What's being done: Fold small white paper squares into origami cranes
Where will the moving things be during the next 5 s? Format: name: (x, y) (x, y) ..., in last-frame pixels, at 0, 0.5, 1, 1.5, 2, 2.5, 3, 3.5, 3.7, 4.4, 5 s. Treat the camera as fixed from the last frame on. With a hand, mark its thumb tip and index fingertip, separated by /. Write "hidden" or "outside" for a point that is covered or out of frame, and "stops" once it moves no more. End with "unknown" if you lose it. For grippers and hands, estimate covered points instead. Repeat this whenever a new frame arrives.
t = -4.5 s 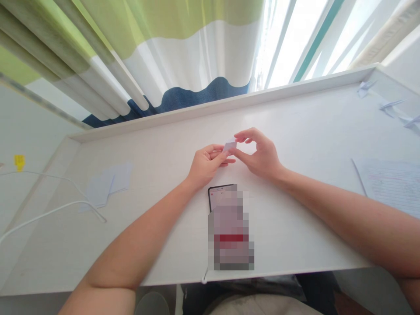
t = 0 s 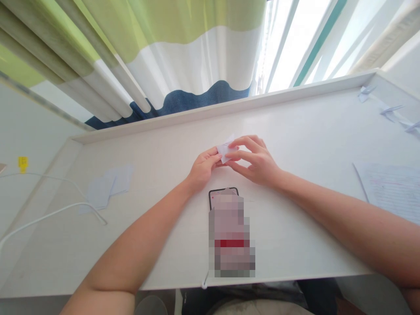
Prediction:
small white folded origami paper: (226, 150) (228, 149) (226, 150) (229, 150) (225, 154) (230, 155) stops
left hand: (225, 154)/(235, 151) (228, 157)/(234, 147) (236, 161)/(236, 147) (232, 159)/(235, 150) (235, 158)/(232, 152) (235, 158)/(235, 155) (230, 161)/(237, 158) (231, 162)/(237, 159) (231, 159)/(236, 153) (233, 155)/(234, 144) (232, 153)/(236, 146)
right hand: (229, 160)/(226, 160) (232, 158)/(232, 162) (232, 154)/(233, 158) (238, 148)/(236, 150) (230, 159)/(228, 160) (236, 156)/(237, 155) (235, 156)/(239, 166) (236, 154)/(235, 160) (237, 154)/(232, 158) stops

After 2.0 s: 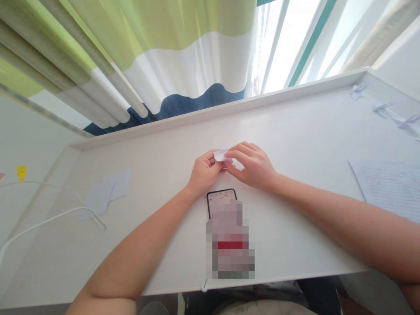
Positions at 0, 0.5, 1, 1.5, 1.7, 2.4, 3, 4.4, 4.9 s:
left hand: (231, 159)/(228, 153) (232, 159)/(231, 157) (227, 163)/(233, 159) (228, 164)/(233, 160) (227, 161)/(232, 154) (229, 156)/(230, 146) (228, 155)/(232, 147) (225, 168)/(231, 146) (226, 155)/(234, 151)
right hand: (227, 160)/(225, 162) (232, 158)/(233, 157) (231, 158)/(235, 167) (232, 156)/(231, 161) (233, 156)/(228, 159) (232, 158)/(224, 159) (233, 158)/(225, 159) (230, 159)/(224, 161) (231, 156)/(232, 159)

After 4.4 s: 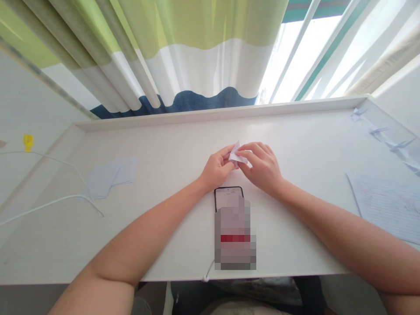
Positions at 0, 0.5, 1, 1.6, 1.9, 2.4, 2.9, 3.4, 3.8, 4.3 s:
small white folded origami paper: (236, 156) (240, 155) (239, 157) (241, 156) (242, 156) (241, 159) (241, 160) (239, 166) (235, 161) (232, 158)
left hand: (236, 166)/(243, 145) (241, 152)/(246, 150) (243, 151)/(246, 152) (245, 155)/(248, 158) (244, 156)/(247, 158) (241, 157)/(244, 163) (244, 158)/(243, 163) (243, 157)/(242, 162) (238, 150)/(235, 157) (235, 149)/(233, 155)
right hand: (241, 158)/(235, 159) (243, 154)/(245, 158) (244, 153)/(243, 155) (246, 149)/(247, 151) (247, 149)/(244, 147) (248, 150)/(246, 149) (246, 151)/(243, 150) (240, 153)/(242, 156) (238, 154)/(240, 154) (229, 167)/(235, 157)

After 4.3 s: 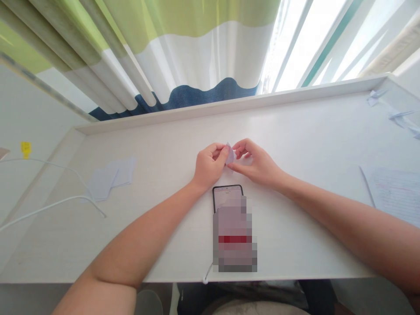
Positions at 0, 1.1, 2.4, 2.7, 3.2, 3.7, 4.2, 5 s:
small white folded origami paper: (230, 156) (231, 157) (234, 160) (232, 159) (233, 161) (222, 147) (234, 158) (242, 156)
left hand: (232, 146)/(231, 152) (232, 148)/(231, 150) (237, 153)/(229, 152) (234, 149)/(228, 151) (232, 147)/(227, 149) (228, 144)/(224, 147) (240, 157)/(229, 153) (247, 167)/(239, 167)
right hand: (227, 165)/(233, 154) (231, 155)/(231, 155) (229, 168)/(232, 155) (229, 165)/(232, 154) (230, 155)/(232, 162) (230, 187)/(228, 148) (232, 155)/(232, 155) (238, 150)/(242, 162)

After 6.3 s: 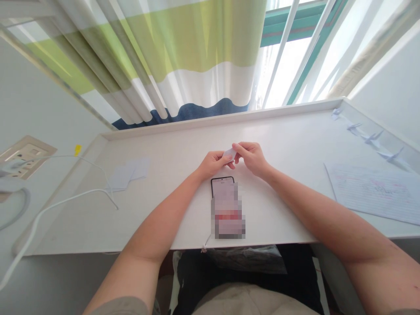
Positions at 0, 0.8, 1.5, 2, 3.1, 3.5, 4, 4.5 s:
left hand: (235, 155)/(233, 164) (234, 155)/(232, 164) (236, 158)/(234, 164) (232, 151)/(229, 155) (232, 152)/(229, 153) (226, 157)/(226, 156) stops
right hand: (232, 143)/(234, 158) (231, 148)/(233, 158) (231, 148)/(233, 159) (239, 139)/(235, 149) (233, 149)/(234, 155) (230, 157)/(227, 157) stops

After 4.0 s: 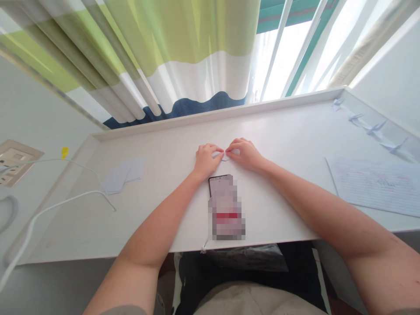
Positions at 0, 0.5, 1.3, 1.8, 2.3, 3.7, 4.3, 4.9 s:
left hand: (223, 154)/(224, 153) (222, 155)/(223, 155) (223, 158)/(227, 159) (224, 161)/(226, 162) (224, 155)/(225, 156) (223, 159)/(227, 160) stops
right hand: (227, 153)/(224, 155) (226, 154)/(224, 156) (232, 158)/(228, 159) (234, 159)/(230, 161) (228, 154)/(226, 157) (232, 156)/(227, 159) (229, 158)/(228, 161) (229, 158)/(230, 163)

